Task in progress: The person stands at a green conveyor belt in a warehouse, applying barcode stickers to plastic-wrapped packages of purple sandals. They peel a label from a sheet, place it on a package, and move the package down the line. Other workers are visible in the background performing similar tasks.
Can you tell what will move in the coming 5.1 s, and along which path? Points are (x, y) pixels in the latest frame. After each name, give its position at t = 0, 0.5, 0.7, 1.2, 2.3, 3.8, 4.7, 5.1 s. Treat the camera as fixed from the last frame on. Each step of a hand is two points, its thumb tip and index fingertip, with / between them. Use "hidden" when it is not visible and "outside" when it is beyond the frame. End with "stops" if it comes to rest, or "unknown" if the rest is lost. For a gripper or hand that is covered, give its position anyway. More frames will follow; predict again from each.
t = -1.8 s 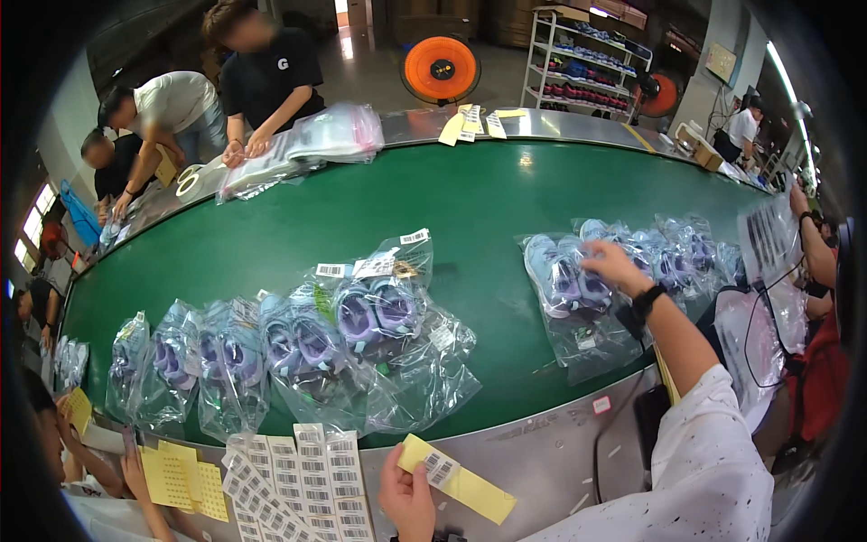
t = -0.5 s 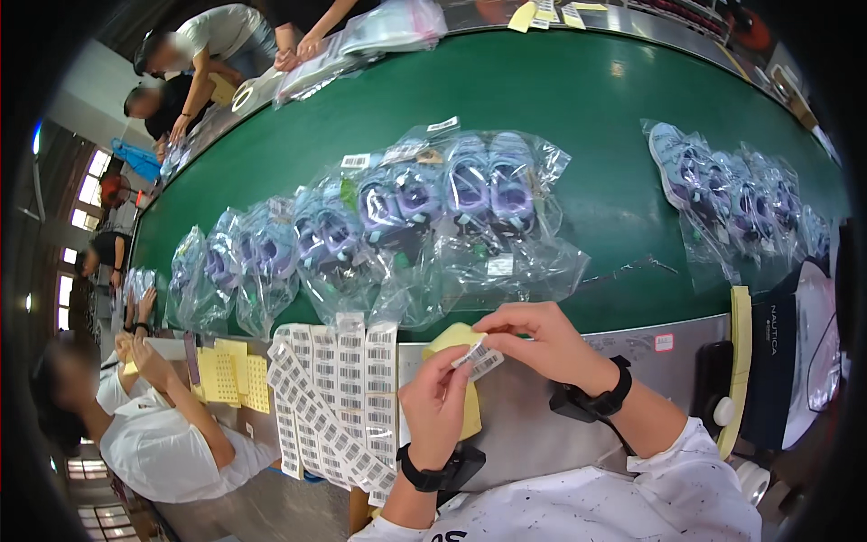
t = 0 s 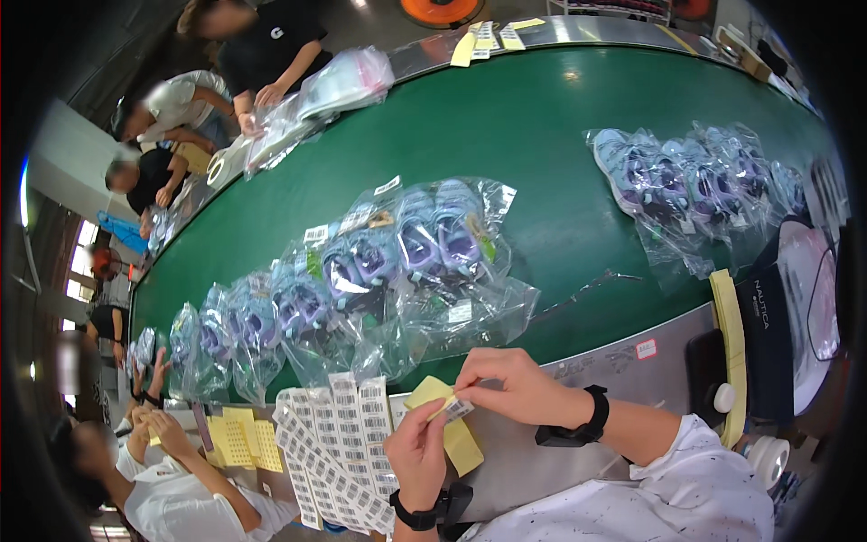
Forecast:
yellow label backing strip: (451, 427) (464, 433) (475, 421) (511, 436) (541, 436) (539, 417) (552, 385) (561, 378)
bagged pair of purple sandals: (642, 186) (642, 186) (642, 186) (642, 186) (651, 190) (527, 233) stops
white barcode sticker: (452, 405) (461, 405) (484, 366) (499, 188) (501, 190) hidden hidden hidden
white barcode sticker: (461, 412) (476, 415) (464, 410) (492, 413) (524, 405) (546, 396) (574, 391) (588, 382)
left hand: (441, 416)/(439, 402) (466, 416)/(445, 388) (455, 412)/(433, 388) (479, 415)/(458, 394) (506, 411)/(486, 388) (529, 399)/(527, 388) (572, 394)/(568, 377) (579, 388)/(574, 375)
right hand: (467, 396)/(464, 390) (480, 397)/(482, 391) (511, 347)/(515, 346) (512, 183)/(516, 187) (620, 137)/(630, 140) (571, 394)/(568, 383) (593, 377)/(583, 362) (607, 372)/(603, 365)

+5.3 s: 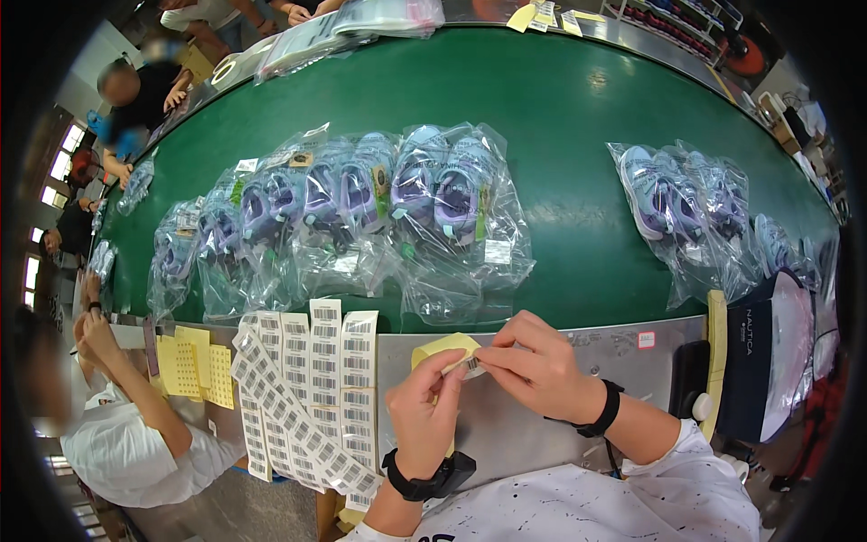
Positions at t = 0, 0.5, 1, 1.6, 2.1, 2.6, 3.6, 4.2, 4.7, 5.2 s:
yellow label backing strip: (442, 352) (457, 354) (475, 350) (492, 350) (518, 351) (529, 347) (582, 400) (564, 338) (568, 335) (609, 344)
white barcode sticker: (466, 364) (483, 368) (493, 366) (516, 365) (532, 362) (543, 357) (573, 359) (557, 359) (566, 242) (559, 130)
left hand: (458, 370)/(456, 353) (482, 371)/(474, 356) (490, 365)/(483, 349) (506, 368)/(501, 350) (519, 365)/(514, 347) (528, 361)/(521, 343) (560, 366)/(542, 329) (553, 363)/(523, 334) (575, 359)/(547, 321) (574, 369)/(541, 337)
right hand: (492, 364)/(486, 354) (507, 361)/(503, 349) (528, 368)/(518, 352) (534, 363)/(532, 350) (554, 367)/(550, 351) (566, 362)/(558, 346) (580, 359)/(585, 349) (598, 349)/(603, 334) (597, 358)/(602, 348) (545, 135)/(544, 137)

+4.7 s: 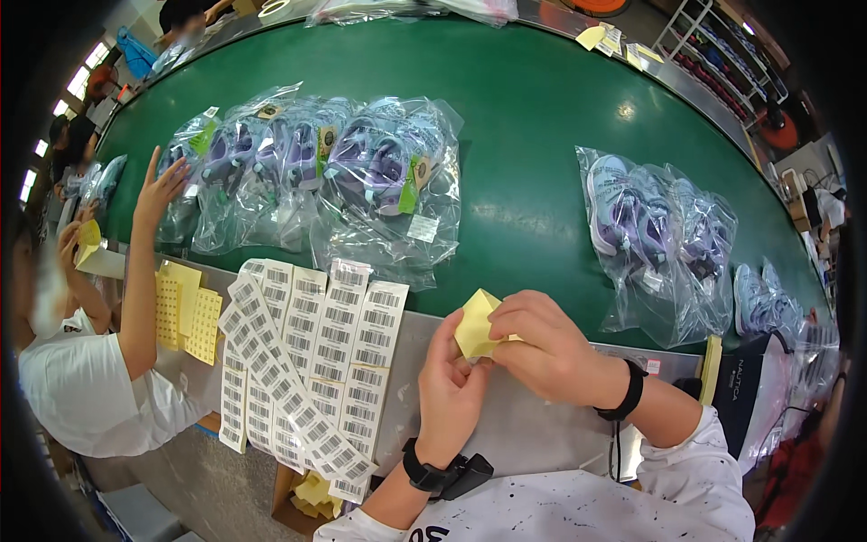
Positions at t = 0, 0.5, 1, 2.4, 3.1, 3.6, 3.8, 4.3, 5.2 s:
yellow label backing strip: (480, 328) (532, 351) (530, 353) (302, 515) hidden hidden hidden hidden hidden
long strip of barcode labels: (290, 390) (290, 390) (290, 390) (290, 390) (309, 395) (390, 433) (516, 394) (575, 420) (578, 439)
white barcode sticker: (488, 228) (510, 118) (435, 112) (396, 99) stops
white barcode sticker: hidden hidden hidden hidden hidden hidden (638, 370) (656, 362) (679, 397)
white barcode sticker: hidden hidden hidden hidden hidden hidden (550, 351) (598, 377) (591, 382)
left hand: (486, 356)/(465, 310) (487, 367)/(459, 326) (487, 371)/(469, 334) (319, 523)/(319, 526) (301, 520)/(306, 512) (395, 431)/(421, 420) (561, 455)/(572, 441) (590, 364)/(596, 330) (601, 381)/(599, 350)
right hand: (503, 359)/(509, 349) (507, 125)/(506, 128) (437, 113)/(437, 114) (580, 391)/(574, 388) (396, 483)/(384, 477) outside/(515, 534) (608, 393)/(588, 389) (615, 387)/(608, 395) (636, 383)/(647, 375)

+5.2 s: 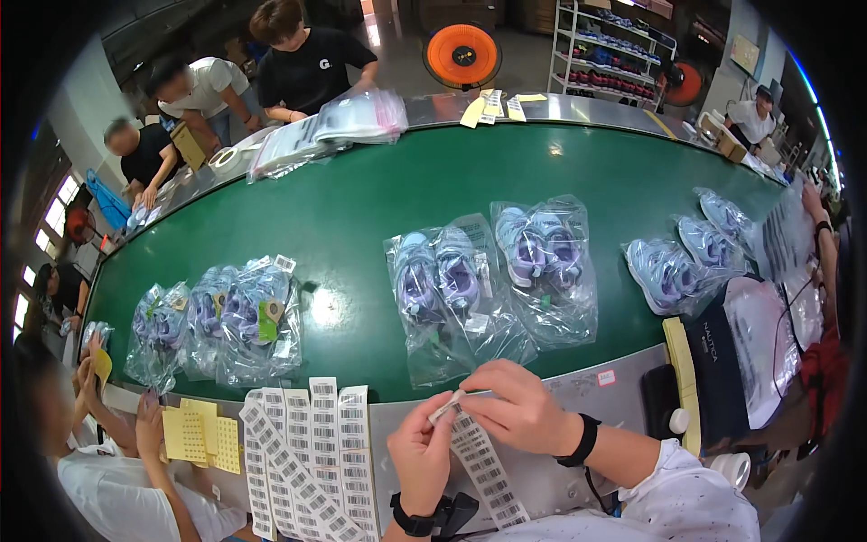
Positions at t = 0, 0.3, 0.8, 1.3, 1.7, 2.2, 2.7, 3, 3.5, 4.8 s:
long strip of barcode labels: (482, 463) (503, 452) (499, 457) (509, 454) (514, 444) (500, 450) (522, 450) (521, 451) (536, 439) (551, 438)
bagged pair of purple sandals: (543, 255) (543, 255) (543, 255) (543, 255) (542, 252) (504, 262) (495, 260) stops
white barcode sticker: (444, 408) (491, 355) (480, 198) (481, 210) (489, 206) stops
white barcode sticker: (464, 417) (467, 419) (466, 429) (479, 431) (481, 419) (457, 417) (479, 409) (478, 410) (512, 397) (516, 218)
left hand: (455, 414)/(448, 392) (459, 419)/(448, 394) (458, 419)/(448, 401) (470, 422)/(462, 406) (477, 415)/(458, 394) (464, 414)/(442, 394) (489, 406)/(485, 394) (490, 404)/(485, 395) (509, 405)/(489, 379) (512, 413)/(498, 392)
right hand: (474, 407)/(473, 399) (514, 334)/(515, 329) (477, 202)/(479, 203) (471, 217)/(471, 213) (534, 231)/(536, 213) (498, 272)/(506, 244) (521, 397)/(518, 390) (513, 397)/(513, 389) (537, 386)/(541, 379) (531, 213)/(534, 214)

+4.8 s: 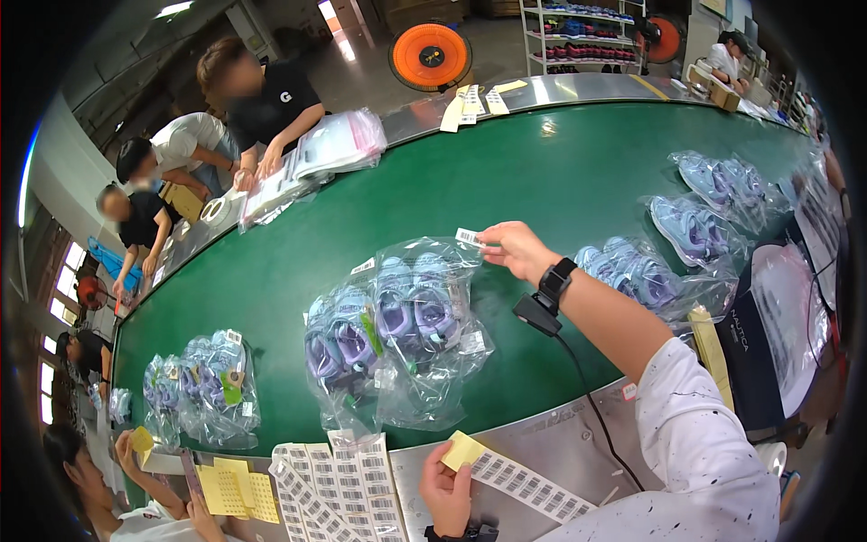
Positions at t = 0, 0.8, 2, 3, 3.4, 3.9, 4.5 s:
long strip of barcode labels: (522, 482) (522, 479) (523, 470) (525, 495) (526, 500) (530, 496) (540, 493)
bagged pair of purple sandals: (631, 275) (625, 294) (442, 321) (442, 321) (450, 328) (385, 319) (385, 319)
white barcode sticker: (470, 238) (341, 276) stops
white barcode sticker: (482, 462) (481, 454) (483, 461) (534, 260) (538, 246) (525, 261) (506, 281)
left hand: (463, 466)/(448, 444) (465, 453)/(439, 436) (488, 445)/(485, 440) (488, 470)/(468, 448) (480, 478)/(466, 461) (481, 478)/(470, 462) (490, 473)/(480, 458)
right hand: (479, 234)/(483, 234) (620, 274)/(627, 252) (507, 415)/(498, 410) (560, 256)/(554, 248) (517, 285)/(535, 254) (534, 257)/(534, 258) (512, 280)/(512, 272)

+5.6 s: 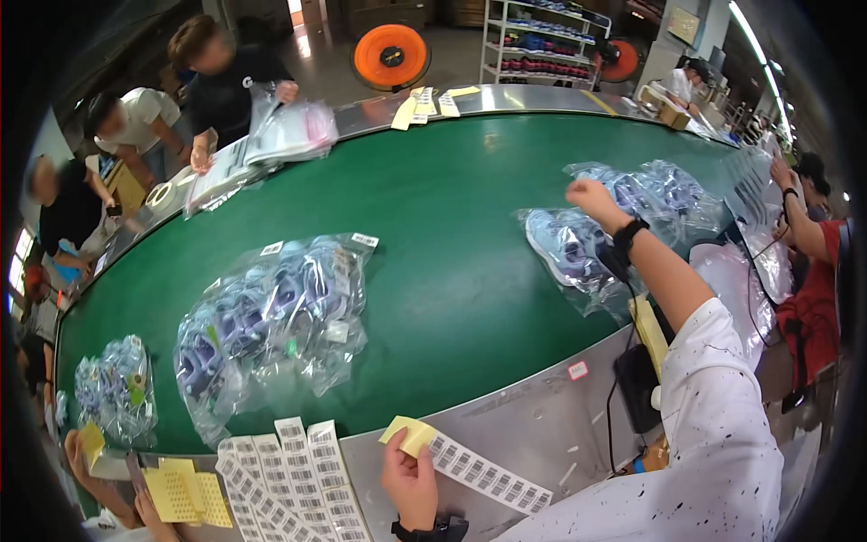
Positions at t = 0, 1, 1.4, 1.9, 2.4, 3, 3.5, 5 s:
long strip of barcode labels: (471, 469) (473, 481) (481, 484) (492, 474) (496, 411) (505, 451) (516, 452) (527, 447)
bagged pair of purple sandals: (572, 251) (400, 294) stops
white barcode sticker: (439, 444) (438, 446) (453, 445) (469, 447) (464, 382) (488, 236) (481, 364) (468, 245)
white barcode sticker: (451, 454) hidden hidden hidden (475, 392) (494, 246) (500, 377) (457, 404)
left hand: (421, 451)/(403, 432) (426, 457)/(420, 444) (440, 456)/(439, 444) (462, 449)/(437, 423) (461, 434)/(433, 412) (466, 433)/(463, 431) (482, 433)/(474, 426) (495, 426)/(459, 413)
right hand: (553, 200)/(554, 197) (451, 440)/(446, 432) (464, 434)/(464, 428) (477, 437)/(482, 433) (472, 359)/(470, 358) (506, 246)/(498, 236) (491, 335)/(491, 336) (477, 238)/(479, 239)

